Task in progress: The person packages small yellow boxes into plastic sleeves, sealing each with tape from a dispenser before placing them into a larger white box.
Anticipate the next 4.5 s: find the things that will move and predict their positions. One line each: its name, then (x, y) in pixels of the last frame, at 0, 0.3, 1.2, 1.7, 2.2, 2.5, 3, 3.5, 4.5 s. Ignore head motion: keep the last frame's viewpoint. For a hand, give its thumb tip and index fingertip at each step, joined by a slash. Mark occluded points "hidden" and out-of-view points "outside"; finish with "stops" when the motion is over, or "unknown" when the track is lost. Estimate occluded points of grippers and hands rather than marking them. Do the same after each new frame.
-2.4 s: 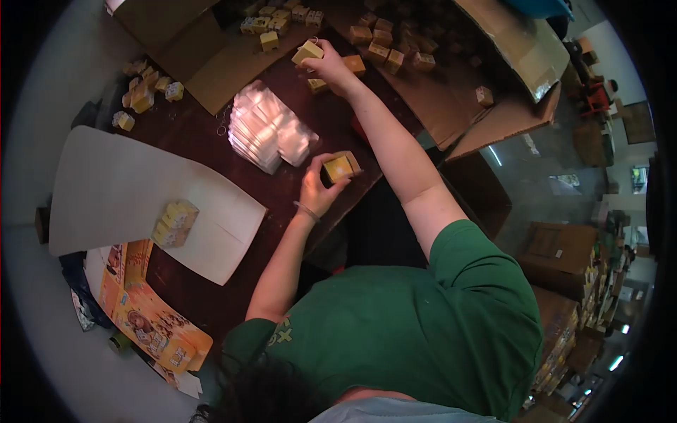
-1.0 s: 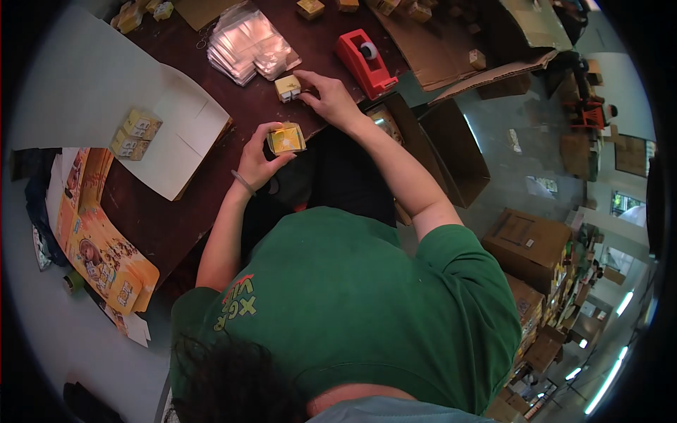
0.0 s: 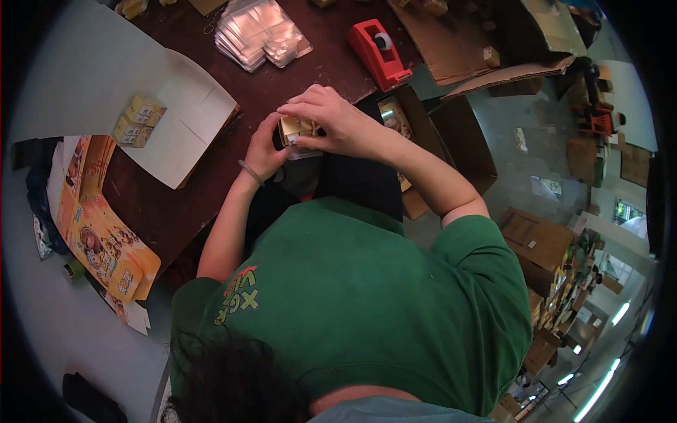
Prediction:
clear plastic sleeve with yellow box: (297, 135) (300, 133) (297, 137) (300, 122) (345, 99) (339, 88) (369, 83) (361, 80) (350, 74)
small pale yellow box: (296, 127) (297, 127) (297, 132) (298, 119) (352, 95) (348, 85) (377, 81) (368, 78) hidden
left hand: (298, 145)/(289, 115) (301, 144)/(291, 113) (296, 135)/(298, 105) (316, 137)/(288, 104) (337, 81)/(340, 65) (350, 89)/(345, 62) (386, 88)/(393, 67) (376, 75)/(378, 60) (370, 78)/(371, 56)
right hand: (299, 144)/(283, 119) (307, 114)/(301, 106) (302, 127)/(300, 118) (298, 134)/(318, 102) (348, 101)/(342, 65) (357, 99)/(362, 71) (403, 68)/(403, 68) (397, 92)/(392, 93) (387, 74)/(399, 58)

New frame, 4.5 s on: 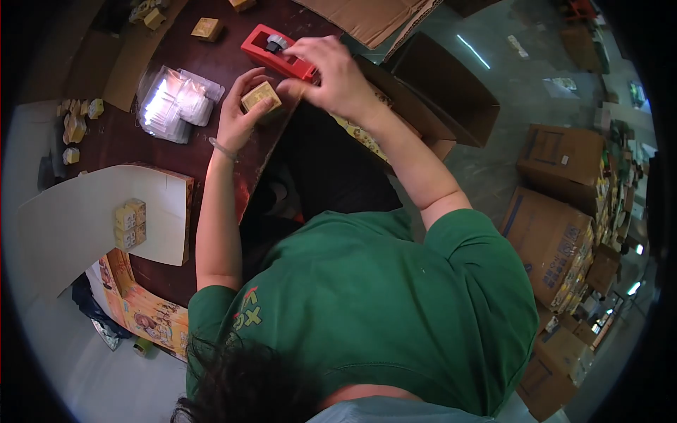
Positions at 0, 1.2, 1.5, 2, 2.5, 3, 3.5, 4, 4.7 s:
clear plastic sleeve with yellow box: (261, 99) (259, 109) (249, 137) (126, 196) stops
clear plastic sleeve: hidden hidden hidden hidden (192, 88) (203, 174) (244, 190) (275, 227) (267, 213)
left hand: (274, 98)/(267, 70) (261, 106)/(262, 90) (219, 131)/(235, 119) (191, 231)/(187, 231) (191, 191)/(181, 183) (218, 205)/(218, 158) (253, 213)/(261, 179) (270, 216)/(277, 199) (272, 214)/(268, 188)
right hand: (286, 84)/(293, 57) (268, 118)/(272, 94) (267, 154)/(242, 137) (133, 200)/(112, 195) (172, 82)/(187, 63) (218, 167)/(208, 147) (256, 201)/(253, 195) (257, 208)/(252, 205) (268, 203)/(256, 196)

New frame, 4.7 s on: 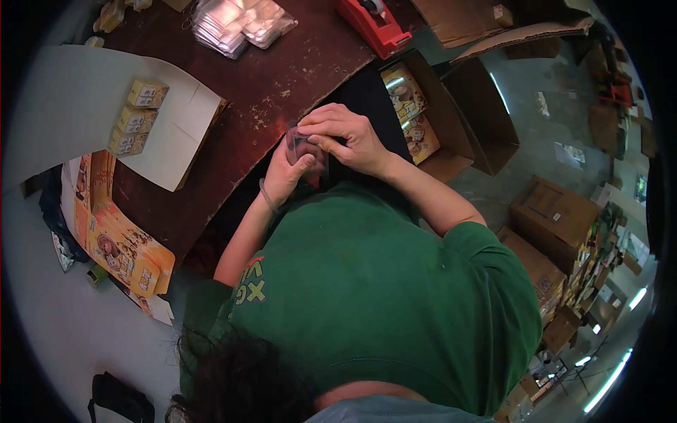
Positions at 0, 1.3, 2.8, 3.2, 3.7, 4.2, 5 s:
clear plastic sleeve: (306, 154) (290, 88) (319, 168) (273, 109) (272, 112) (300, 159) (280, 75)
small bright yellow box: outside outside (324, 121) (298, 92) (282, 109) (295, 173) (277, 75)
left hand: (313, 156)/(309, 132) (256, 76)/(265, 81) (277, 110)/(312, 123) (217, 106)/(248, 90) (212, 124)/(230, 97) (283, 159)/(300, 116) (287, 89)/(263, 66)
right hand: (314, 143)/(305, 131) outside (341, 124)/(315, 88) (307, 122)/(309, 66) (293, 136)/(295, 95) (317, 164)/(302, 160) outside

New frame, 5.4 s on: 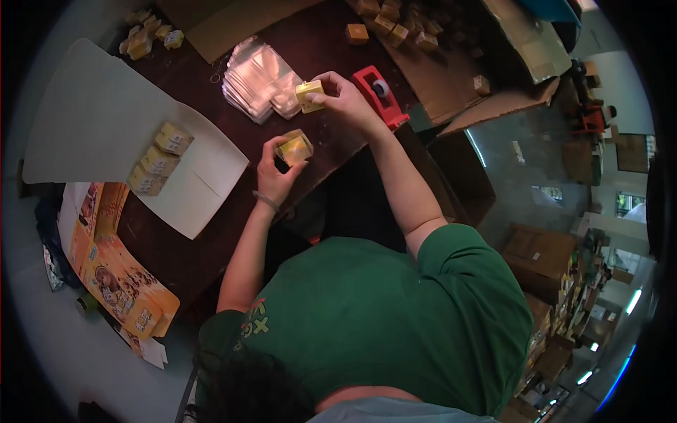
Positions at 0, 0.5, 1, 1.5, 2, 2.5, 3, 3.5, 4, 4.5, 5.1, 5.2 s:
clear plastic sleeve: (294, 148) (295, 162) (290, 164) (291, 164) (295, 168) (292, 169) (293, 174) (299, 164) (330, 138) (378, 127) (349, 135) (350, 140)
small bright yellow box: (294, 150) (294, 164) (290, 166) (291, 166) hidden hidden hidden hidden hidden hidden hidden hidden
small pale yellow box: (310, 96) (332, 149) (331, 148) (328, 142) (298, 165) (294, 167) (292, 174) (301, 166) (335, 137) (387, 125) (354, 136) (356, 140)
left hand: (305, 163)/(286, 140) (305, 177)/(287, 155) (301, 176)/(283, 155) (302, 179)/(283, 157) (303, 179)/(286, 154) (288, 158)/(290, 141) (286, 172)/(288, 147) (313, 179)/(289, 152) (341, 144)/(340, 120) (388, 132)/(385, 118) (356, 132)/(359, 120) (348, 131)/(351, 121)
right hand: (311, 96)/(313, 83) (316, 159)/(340, 139) (322, 162)/(340, 160) (325, 153)/(316, 126) (301, 156)/(293, 147) (304, 179)/(294, 162) (287, 164)/(288, 155) (293, 183)/(303, 147) (393, 123)/(399, 110) (407, 121)/(408, 119) (381, 147)/(375, 137) (362, 146)/(358, 128)

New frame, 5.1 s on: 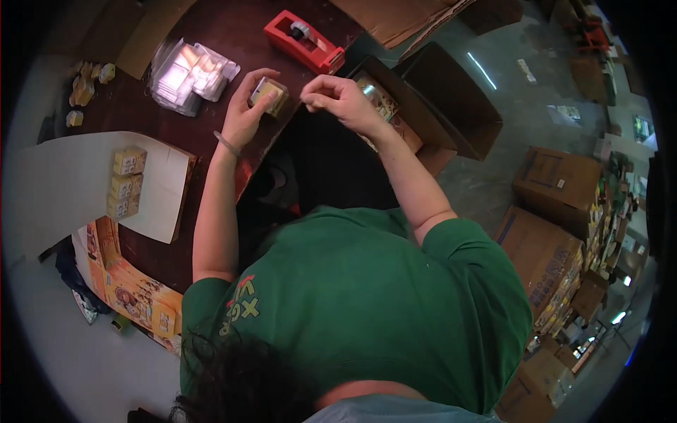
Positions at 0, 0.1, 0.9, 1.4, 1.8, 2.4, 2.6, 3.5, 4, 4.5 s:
clear plastic sleeve: (269, 96) (270, 101) (262, 87) (300, 73) (293, 80) (203, 147) (131, 155) (134, 149) stops
small pale yellow box: (269, 96) (270, 100) hidden hidden hidden (209, 145) hidden hidden hidden hidden
clear plastic sleeve: hidden hidden hidden hidden hidden hidden hidden (143, 72) (189, 45) (235, 156)
left hand: (274, 91)/(277, 75) (265, 93)/(269, 79) (266, 89)/(260, 64) (309, 75)/(313, 54) (291, 77)/(294, 59) (191, 171)/(184, 161) (187, 199)/(181, 193) (187, 207)/(179, 202) (212, 158)/(207, 142) (245, 188)/(260, 136)
right hand: (308, 96)/(301, 88) (282, 104)/(275, 86) (285, 79)/(289, 46) (339, 63)/(336, 64) (298, 90)/(300, 78) (210, 170)/(195, 128) (142, 164)/(123, 146) (147, 93)/(148, 56) (196, 49)/(204, 50) (251, 143)/(245, 125)

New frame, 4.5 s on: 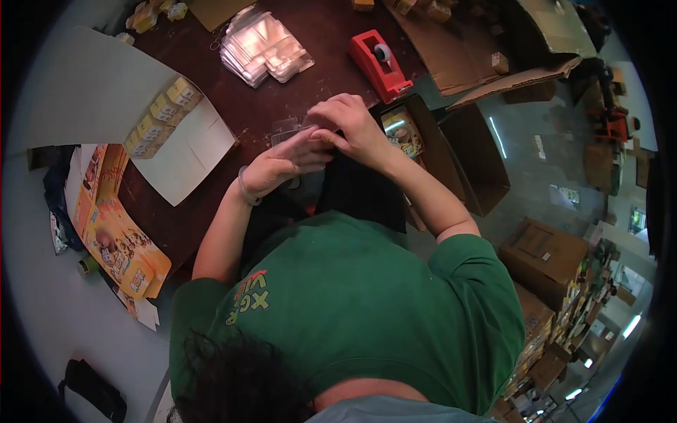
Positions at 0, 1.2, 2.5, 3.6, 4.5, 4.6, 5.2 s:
clear plastic sleeve: (296, 137) (307, 216) (295, 158) (285, 139) (316, 162) (312, 167) (313, 153)
small bright yellow box: (363, 4) (363, 4) (363, 4) (363, 4) (312, 105) (310, 113) (303, 122)
left hand: (295, 171)/(322, 129) (301, 198)/(319, 184) (310, 171)/(286, 115) (273, 99)/(281, 87) (276, 97)/(329, 110) (275, 102)/(325, 113) (308, 133)/(302, 112)
right hand: (317, 132)/(318, 114) (290, 177)/(278, 181) (309, 146)/(295, 128) (293, 128)/(281, 81) (336, 108)/(301, 85) (332, 118)/(297, 96) (321, 137)/(299, 97)

